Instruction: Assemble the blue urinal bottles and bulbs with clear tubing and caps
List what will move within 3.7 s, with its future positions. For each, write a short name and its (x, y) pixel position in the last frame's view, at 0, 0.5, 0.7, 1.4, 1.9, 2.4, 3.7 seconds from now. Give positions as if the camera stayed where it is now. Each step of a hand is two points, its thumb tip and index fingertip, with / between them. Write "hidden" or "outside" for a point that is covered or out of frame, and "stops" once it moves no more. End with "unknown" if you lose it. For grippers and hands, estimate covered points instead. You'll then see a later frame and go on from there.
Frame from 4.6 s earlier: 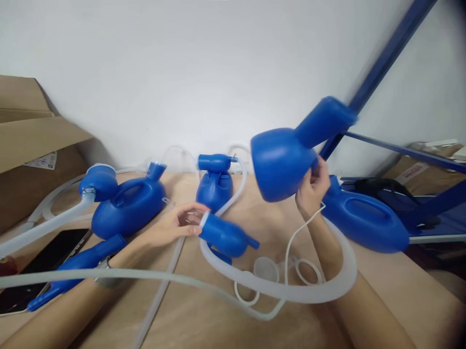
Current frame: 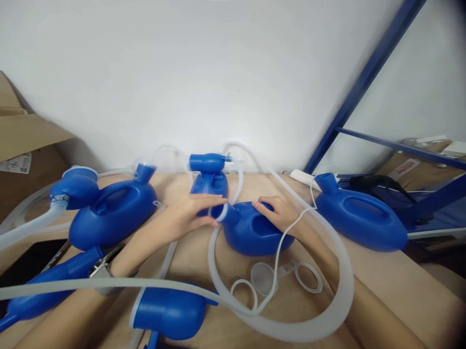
left hand: (218, 222)/(228, 201) (220, 226)/(222, 199) (223, 226)/(221, 198) (222, 222)/(225, 201) (212, 220)/(231, 202) (216, 222)/(225, 200) (176, 218)/(178, 217)

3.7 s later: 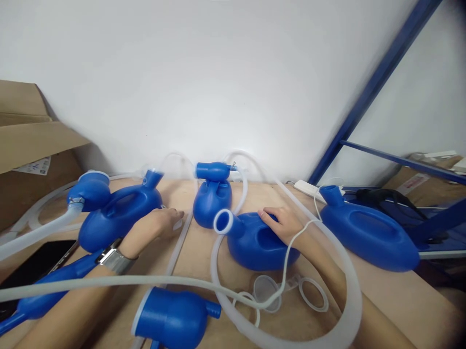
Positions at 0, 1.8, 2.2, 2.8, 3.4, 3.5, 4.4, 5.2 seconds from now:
blue urinal bottle: (261, 242) (260, 243) (258, 243) (265, 253) stops
blue bulb with handle: (173, 317) (183, 324) (170, 254) (231, 196) (257, 209) (258, 208) (264, 205) (253, 206)
clear cap with strap: (177, 222) hidden (177, 214) (208, 173) (218, 186) (213, 184) (226, 202) (222, 201)
left hand: (179, 224)/(182, 223) (198, 331)/(216, 289) (163, 259)/(186, 223) (241, 215)/(234, 176) (246, 231)/(234, 168) (220, 190)/(220, 155) (233, 212)/(228, 166) (227, 216)/(225, 182)
right hand: (256, 210)/(269, 225) (257, 210)/(266, 225) (255, 210)/(256, 218) (236, 230)/(251, 177) unknown

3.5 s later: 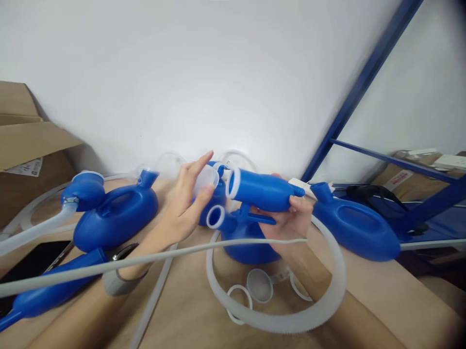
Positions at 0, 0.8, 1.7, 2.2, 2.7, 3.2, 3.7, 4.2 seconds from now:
blue bulb with handle: (248, 203) (254, 200) (244, 201) (248, 203) (256, 210) (244, 205) (251, 205) (255, 208)
clear cap with strap: (206, 181) (218, 198) (215, 197) (219, 201) (226, 210) (216, 197) (222, 201) (229, 217)
left hand: (212, 187)/(213, 153) (225, 208)/(221, 164) (219, 212)/(219, 179) (223, 220)/(228, 184) (217, 223)/(236, 211) (225, 203)/(216, 184) (229, 217)/(226, 188) (225, 227)/(246, 212)

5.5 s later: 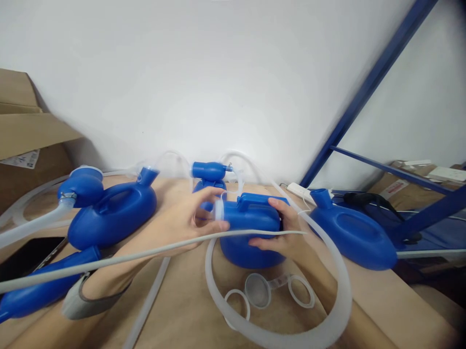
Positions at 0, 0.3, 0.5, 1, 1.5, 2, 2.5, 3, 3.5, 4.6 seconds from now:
blue urinal bottle: (250, 250) (250, 250) (250, 250) (250, 250) (250, 250) (250, 250) (250, 250) (250, 250) (250, 250) (255, 242)
blue bulb with handle: (250, 217) (251, 216) (249, 214) (243, 215) (248, 220) (247, 219) (249, 222) (248, 223) (248, 223) (173, 239)
clear cap with strap: (219, 210) (221, 209) (221, 208) (217, 212) (228, 211) (227, 213) (228, 215) (228, 216) (228, 213) hidden
left hand: (226, 224)/(224, 195) (232, 221)/(228, 190) (239, 220)/(233, 190) (224, 219)/(238, 189) (227, 229)/(251, 209) (226, 225)/(249, 213) (223, 230)/(253, 219) (222, 232)/(255, 216) (226, 229)/(253, 212) (187, 205)/(183, 208)
right hand: (247, 242)/(264, 201) (249, 236)/(265, 197) (254, 230)/(264, 191) (257, 216)/(247, 189) (253, 208)/(246, 195) (258, 228)/(248, 205) (257, 218)/(252, 212) (258, 216)/(253, 213) (255, 217)/(252, 214) (237, 224)/(235, 197)

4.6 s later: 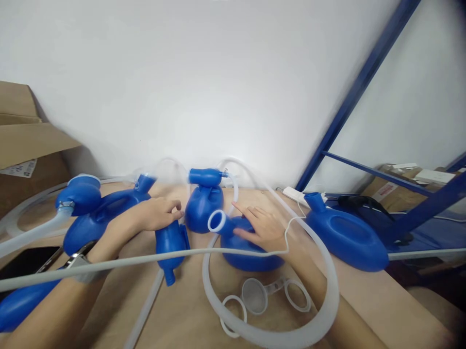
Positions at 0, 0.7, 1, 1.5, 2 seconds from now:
blue bulb with handle: (170, 246) (181, 247) stops
left hand: (184, 212)/(180, 214) (189, 222)/(185, 220) unknown
right hand: (233, 229)/(231, 202) (237, 226)/(237, 215) (239, 224)/(236, 207) (240, 225)/(236, 201) (240, 226)/(235, 206)

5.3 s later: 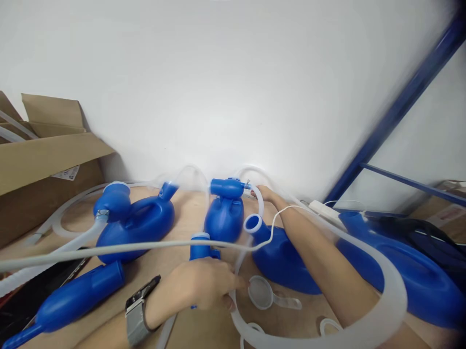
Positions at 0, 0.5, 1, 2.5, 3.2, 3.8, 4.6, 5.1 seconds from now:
clear tubing with connector cap: (166, 332) (220, 225) (247, 172) (188, 193) (197, 200) (197, 197) (200, 192) (207, 185)
left hand: (231, 311)/(245, 297) (234, 317)/(247, 297) (248, 245)/(257, 228) (231, 234)/(222, 204) (248, 245)/(247, 214) (251, 244)/(247, 219) (242, 244)/(251, 221) (238, 244)/(254, 226)

